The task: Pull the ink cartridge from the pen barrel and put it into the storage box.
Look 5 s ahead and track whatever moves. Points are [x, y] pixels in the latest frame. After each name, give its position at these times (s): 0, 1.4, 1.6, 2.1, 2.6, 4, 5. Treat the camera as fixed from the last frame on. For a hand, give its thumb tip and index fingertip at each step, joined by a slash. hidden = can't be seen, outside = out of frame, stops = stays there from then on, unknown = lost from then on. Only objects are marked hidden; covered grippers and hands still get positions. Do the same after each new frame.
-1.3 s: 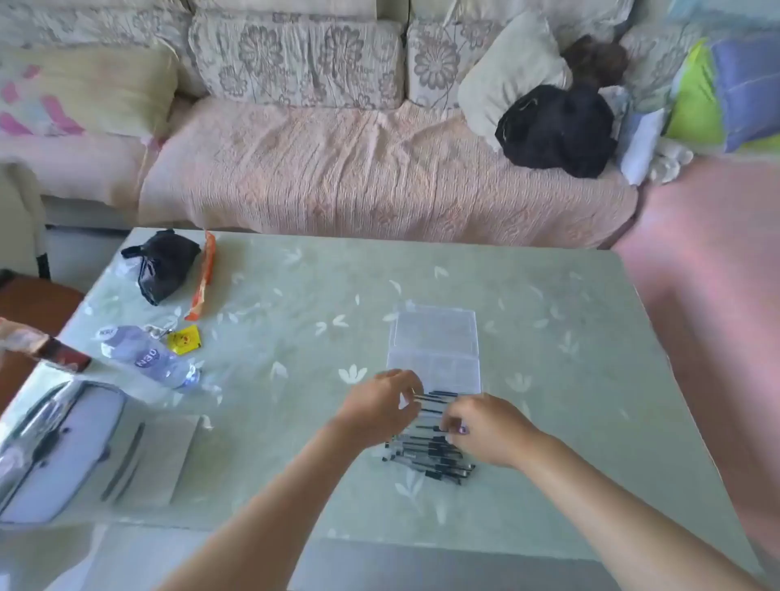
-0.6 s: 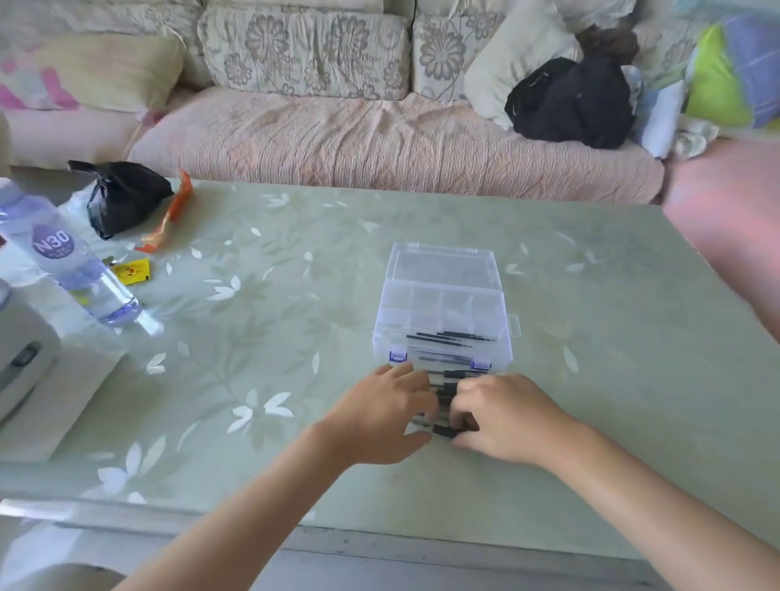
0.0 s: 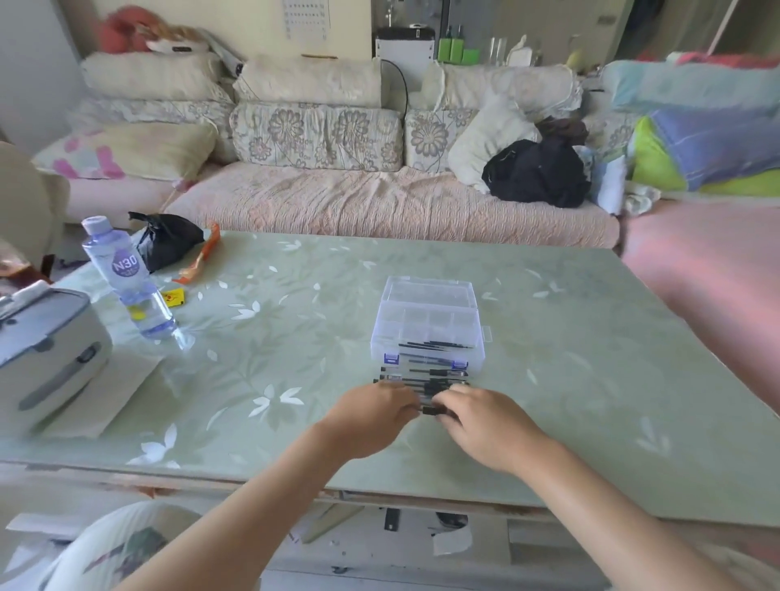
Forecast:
clear gel pen with black grip: [425, 408] [401, 381] [409, 375] [408, 372] [406, 372] [367, 347] [416, 407]
nearly empty clear ink cartridge: hidden hidden hidden hidden hidden [434, 380] [420, 422]
left hand: [417, 401]/[417, 405] [418, 387]/[414, 383] [421, 381]/[420, 379] [421, 379]/[420, 376] [406, 369]/[410, 378] [375, 347]/[373, 354] [424, 415]/[425, 408]
right hand: [439, 410]/[432, 404] [498, 391]/[480, 383] [497, 391]/[484, 370] [438, 365]/[427, 356] [421, 369]/[422, 375] [462, 381]/[464, 388] [495, 399]/[488, 394]

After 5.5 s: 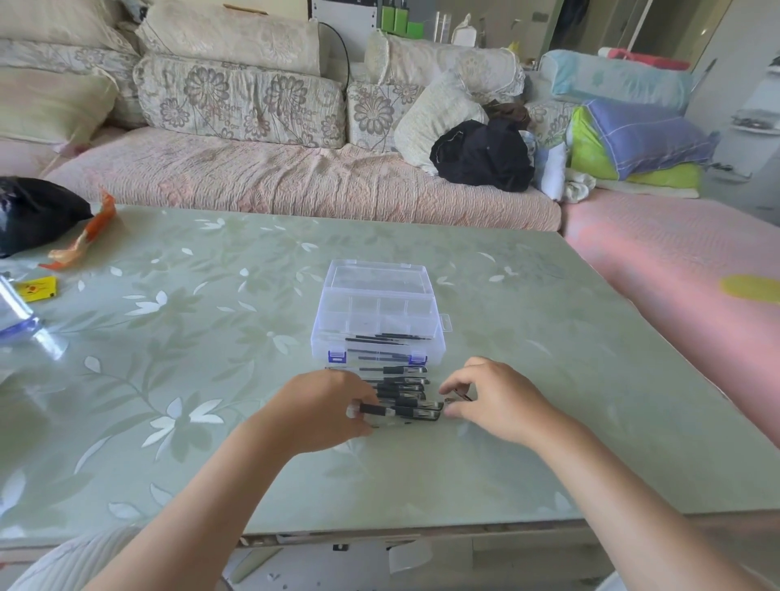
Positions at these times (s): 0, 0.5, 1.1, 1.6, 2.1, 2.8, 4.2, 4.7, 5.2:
clear gel pen with black grip: [364, 409] [324, 355] [321, 346] [316, 340] [330, 357] [335, 363] [374, 377] stops
black ink cartridge: [377, 338] [377, 338] [384, 327] [391, 318] [401, 353] [403, 359] [406, 375] [405, 379] [396, 377]
left hand: [370, 421]/[378, 402] [340, 358]/[336, 356] [328, 345]/[322, 355] [333, 335]/[334, 350] [339, 353]/[360, 353] [348, 362]/[372, 358] [384, 379]/[404, 374] [381, 382]/[398, 380] [380, 381]/[391, 384]
right hand: [443, 407]/[440, 393] [399, 323]/[389, 327] [403, 336]/[397, 340] [393, 315]/[391, 319] [418, 359]/[408, 360] [422, 357]/[413, 361] [459, 376]/[447, 372] [437, 376]/[435, 376] [408, 378]/[409, 374]

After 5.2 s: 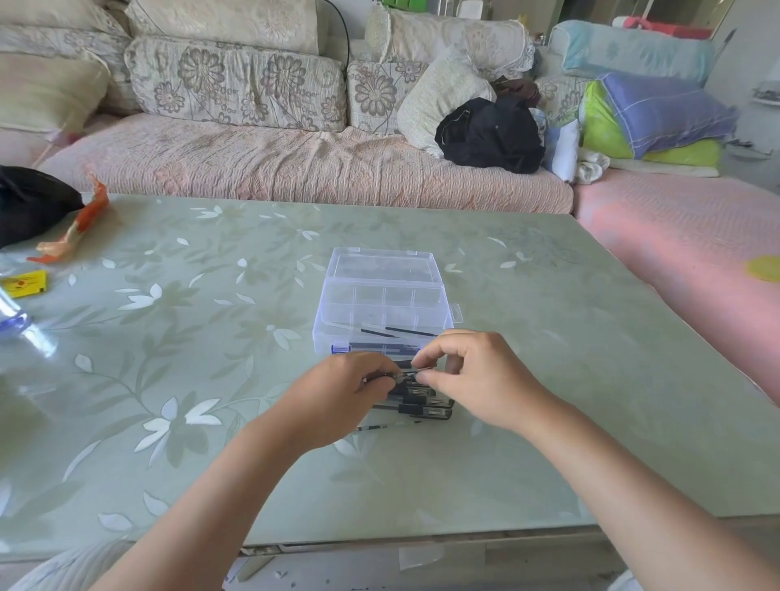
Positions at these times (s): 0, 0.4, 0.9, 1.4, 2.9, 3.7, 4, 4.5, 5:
clear gel pen with black grip: [377, 377] [376, 381] [377, 383] [377, 386] [376, 380] [370, 374] [372, 374] [371, 375] [361, 357]
pen cap with black clip: hidden hidden hidden hidden [468, 383] [436, 370] [420, 373] [421, 345] [422, 320]
left hand: [387, 378]/[399, 381] [386, 385]/[400, 386] [386, 385]/[396, 389] [388, 393]/[389, 393] [379, 380]/[388, 377] [373, 371]/[383, 369] [374, 375]/[380, 382] [371, 373]/[381, 376] [356, 356]/[373, 350]
right hand: [418, 375]/[419, 370] [402, 385]/[401, 379] [401, 385]/[402, 384] [400, 387]/[405, 389] [466, 383]/[468, 375] [428, 373]/[419, 375] [415, 375]/[404, 370] [405, 378]/[401, 388] [382, 363]/[370, 360]

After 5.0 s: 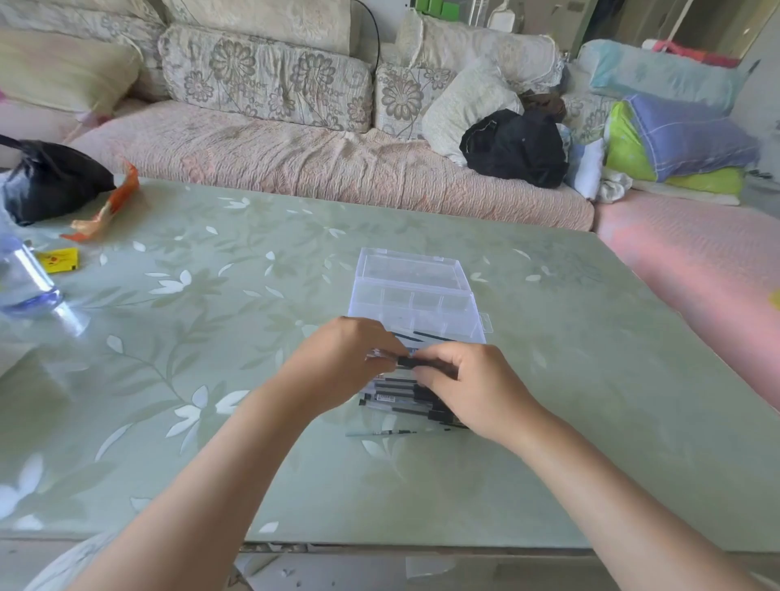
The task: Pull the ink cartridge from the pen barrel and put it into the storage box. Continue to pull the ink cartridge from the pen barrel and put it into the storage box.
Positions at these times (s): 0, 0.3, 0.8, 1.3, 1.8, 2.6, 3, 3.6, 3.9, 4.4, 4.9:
clear gel pen with black grip: [396, 359] [419, 310] [401, 305] [407, 312] stops
clear gel pen with black grip: [420, 413] [420, 413] [420, 413] [420, 413] [426, 413] [425, 407] [420, 376] [417, 383] [414, 377] [400, 371] [404, 381]
pen cap with black clip: hidden [465, 422] [465, 422] [465, 422] hidden hidden hidden hidden hidden [505, 366] [500, 397]
left hand: [392, 359]/[410, 354] [372, 323]/[370, 276] [374, 337]/[392, 323] [382, 341]/[396, 326] [410, 397]/[411, 393] [417, 398]/[423, 399] [407, 370]/[418, 368] [421, 381]/[425, 384] [418, 378]/[422, 381] [407, 374]/[415, 366] [416, 383]/[425, 375]
right hand: [418, 368]/[407, 363] [433, 315]/[427, 311] [420, 305]/[413, 304] [425, 301]/[414, 298] [449, 413]/[443, 405] [453, 415]/[450, 405] [445, 378]/[445, 387] [439, 382]/[440, 396] [438, 376]/[440, 389] [505, 367]/[477, 373] [484, 386]/[468, 367]

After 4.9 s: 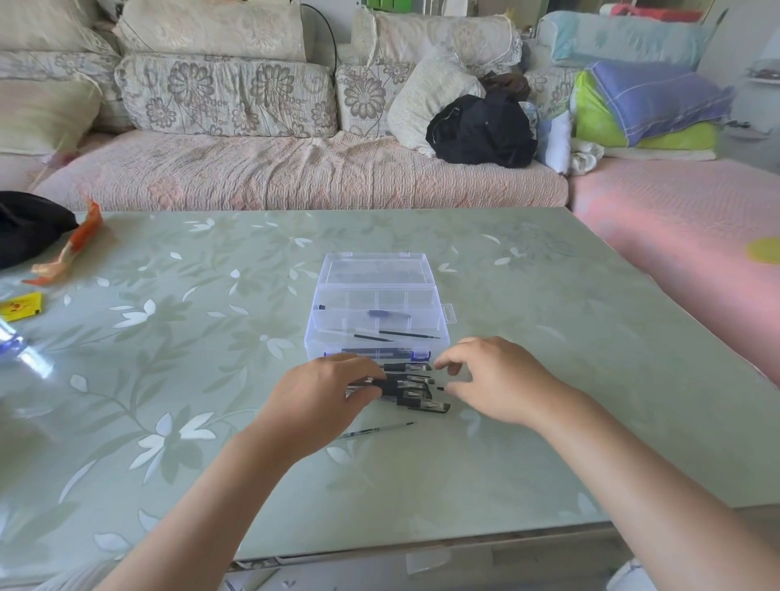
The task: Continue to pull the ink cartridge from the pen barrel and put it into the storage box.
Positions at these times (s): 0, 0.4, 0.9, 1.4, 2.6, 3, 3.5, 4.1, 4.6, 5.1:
clear gel pen with black grip: [368, 383] [375, 384] [373, 383] [373, 381] [299, 350] [348, 379] [347, 395] [353, 397] [335, 366] [328, 356]
black ink cartridge: hidden hidden hidden hidden [391, 368] [394, 376] [371, 410] stops
left hand: [375, 384]/[385, 374] [386, 390]/[388, 368] [382, 388]/[378, 374] [376, 381]/[378, 382] [314, 354]/[315, 350] [367, 376]/[366, 376] [362, 394]/[366, 389] [362, 406]/[370, 394] [342, 370]/[342, 373] [331, 360]/[331, 367]
right hand: [446, 378]/[429, 361] [408, 377]/[402, 382] [404, 385]/[404, 382] [403, 381]/[405, 378] [423, 365]/[416, 371] [400, 374]/[392, 373] [463, 364]/[456, 360] [457, 365]/[443, 356] [416, 323]/[408, 339] [421, 323]/[419, 331]

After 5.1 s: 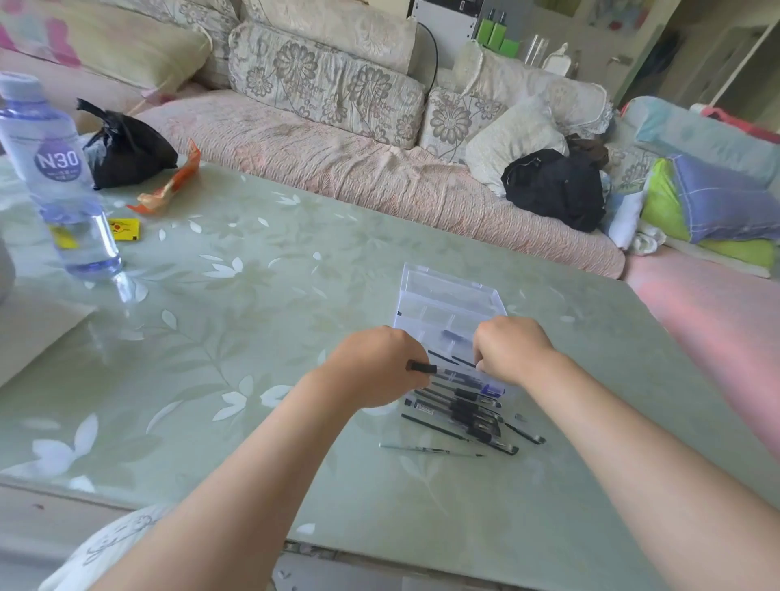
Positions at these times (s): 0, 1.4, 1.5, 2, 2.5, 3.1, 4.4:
clear gel pen with black grip: [414, 366] [427, 370] [428, 370] [422, 384] [435, 393] [446, 397] [454, 409]
black ink cartridge: [464, 361] [475, 386] [474, 386] [481, 394] [456, 397] [462, 397] hidden
left hand: [424, 371]/[418, 378] [437, 371]/[458, 379] [435, 369]/[456, 383] [436, 390]/[464, 391] [448, 399]/[474, 400] [458, 403]/[490, 397] [464, 418]/[472, 427]
right hand: [501, 359]/[499, 366] [511, 395]/[508, 394] [509, 395]/[506, 394] [510, 399]/[506, 399] [504, 399]/[499, 368] [530, 416]/[520, 413] [486, 417]/[487, 415]

